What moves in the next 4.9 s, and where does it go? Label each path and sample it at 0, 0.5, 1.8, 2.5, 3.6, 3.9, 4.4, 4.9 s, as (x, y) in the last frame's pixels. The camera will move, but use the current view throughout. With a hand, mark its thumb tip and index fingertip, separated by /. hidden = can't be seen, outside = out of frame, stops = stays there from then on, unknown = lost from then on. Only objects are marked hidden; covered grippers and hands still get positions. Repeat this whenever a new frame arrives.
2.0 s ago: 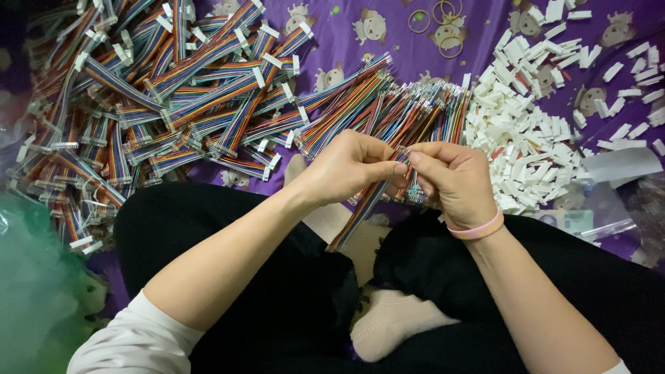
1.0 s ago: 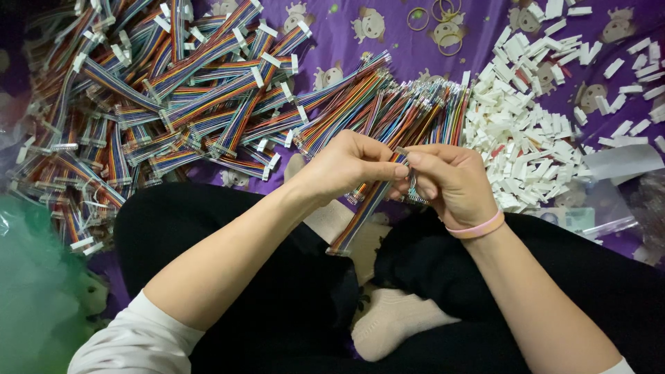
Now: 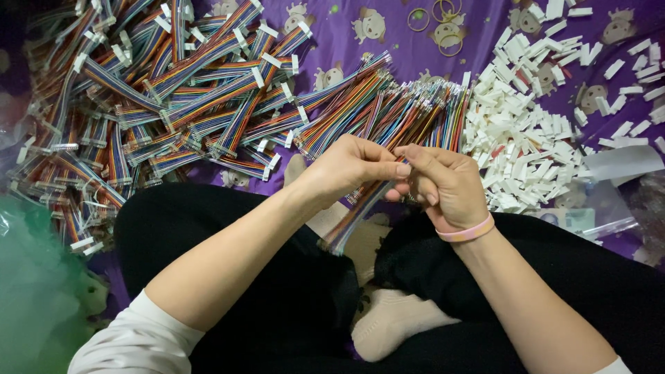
rainbow ribbon cable: (364, 206) (361, 202) (346, 194) (347, 194) (333, 191) (333, 194) (332, 196) (333, 201)
white plastic connector housing: hidden hidden (406, 166) (395, 172) (395, 180) stops
left hand: (407, 171)/(406, 175) (408, 162)/(411, 164) (395, 181)/(397, 183) (393, 191)/(397, 192) (382, 193)/(382, 196) (381, 194)/(379, 198) stops
right hand: (408, 142)/(396, 157) (414, 141)/(410, 161) (410, 168)/(406, 132) (395, 176)/(383, 163) (399, 183)/(392, 173) (395, 186)/(388, 174) stops

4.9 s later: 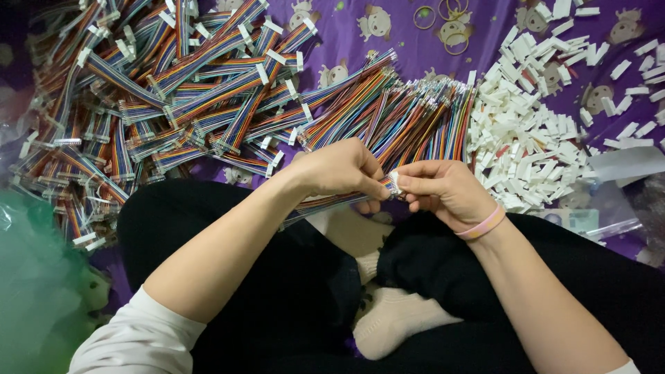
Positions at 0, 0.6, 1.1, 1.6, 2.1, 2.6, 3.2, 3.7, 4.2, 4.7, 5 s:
rainbow ribbon cable: (337, 199) (343, 196) (343, 192) (364, 179) (366, 173) (198, 80) stops
rainbow ribbon cable: hidden hidden hidden hidden hidden hidden hidden (401, 126) (406, 119) (386, 114) (368, 133)
white plastic connector housing: (394, 181) (398, 172) (394, 176) (400, 167) (399, 165) (201, 21) stops
left hand: (387, 194)/(380, 199) (391, 183)/(388, 194) (385, 182)/(383, 192) (387, 168)/(382, 181) (390, 171)/(384, 180) (350, 141)/(339, 135) (369, 166)/(344, 158) (402, 165)/(394, 147) (408, 172)/(414, 171) (403, 159)/(401, 164) (357, 82)/(364, 86)
right hand: (398, 185)/(394, 175) (399, 172)/(399, 163) (392, 178)/(393, 169) (399, 166)/(399, 161) (399, 167)/(400, 162) (437, 121)/(426, 122) (379, 172)/(370, 175) (401, 172)/(396, 176) (405, 173)/(403, 177) (398, 177)/(404, 185) (389, 184)/(394, 193)

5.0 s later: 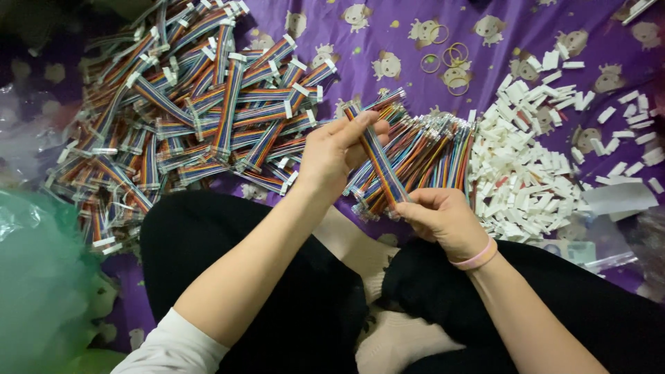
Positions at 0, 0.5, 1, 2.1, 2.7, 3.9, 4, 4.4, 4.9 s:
rainbow ribbon cable: (378, 159) (379, 178) (382, 232) (365, 209) (364, 213) (348, 210) stops
white plastic connector housing: hidden hidden hidden hidden (412, 189) (410, 202) stops
left hand: (371, 114)/(376, 118) (381, 121)/(391, 126) (414, 195)/(414, 196) (413, 188)/(417, 184) (410, 211)/(414, 209) (399, 208)/(396, 213) (398, 209)/(396, 213) (398, 212)/(394, 215) (399, 213)/(393, 218)
right hand: (395, 208)/(400, 217) (393, 235)/(390, 239) (425, 164)/(411, 172) (416, 190)/(410, 167) (409, 202)/(406, 179) (415, 205)/(408, 192) stops

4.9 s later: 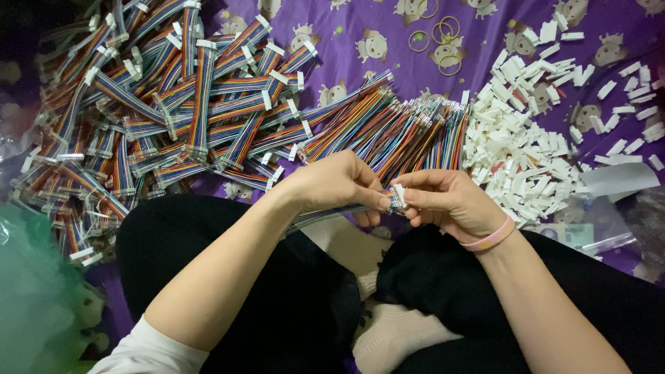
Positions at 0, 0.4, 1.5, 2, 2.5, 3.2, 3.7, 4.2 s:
rainbow ribbon cable: (338, 210) (339, 212) (350, 201) (214, 110) stops
white plastic connector housing: (399, 194) (391, 195) (395, 187) (238, 65) stops
handful of white connector housings: hidden hidden hidden hidden (508, 136) (514, 148) (432, 182) (423, 202)
left hand: (390, 208)/(384, 212) (388, 205)/(384, 210) (390, 192)/(387, 208) (299, 109)/(287, 65) (340, 134)/(339, 109) (370, 189)/(357, 172) (372, 182)/(359, 172) (370, 192)/(357, 184)
right hand: (403, 198)/(397, 184) (390, 200)/(390, 186) (394, 186)/(395, 176) (473, 163)/(509, 113) (496, 141)/(501, 130) (508, 107)/(498, 107) (430, 155)/(404, 147) (396, 172)/(389, 185)

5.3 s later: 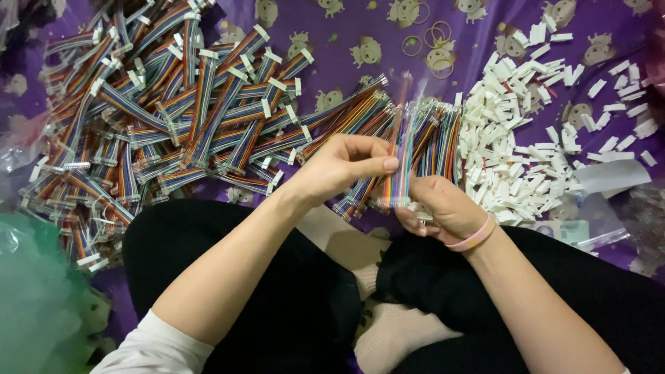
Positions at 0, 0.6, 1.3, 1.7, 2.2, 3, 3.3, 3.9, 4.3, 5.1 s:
rainbow ribbon cable: (402, 145) (408, 126) (370, 152) (364, 163) (372, 213) (369, 216) (371, 220) (360, 208) (359, 208) (338, 207)
handful of white connector housings: (422, 213) hidden hidden hidden hidden hidden hidden (429, 194) (436, 191) (434, 199)
left hand: (397, 169)/(396, 176) (408, 176)/(417, 177) (370, 116)/(381, 120) (353, 101)/(366, 108) (405, 182)/(406, 183) (401, 186)/(394, 189) (402, 186)/(392, 192) (402, 171)/(403, 175) (405, 193)/(406, 198) (384, 205)/(384, 208)
right hand: (402, 171)/(396, 208) (398, 193)/(399, 200) (382, 208)/(387, 217) (377, 217)/(379, 227) (409, 159)/(401, 159) (403, 157)/(392, 171) (400, 157)/(393, 166) (425, 146)/(403, 150) (418, 172)/(409, 160) (405, 193)/(394, 181)

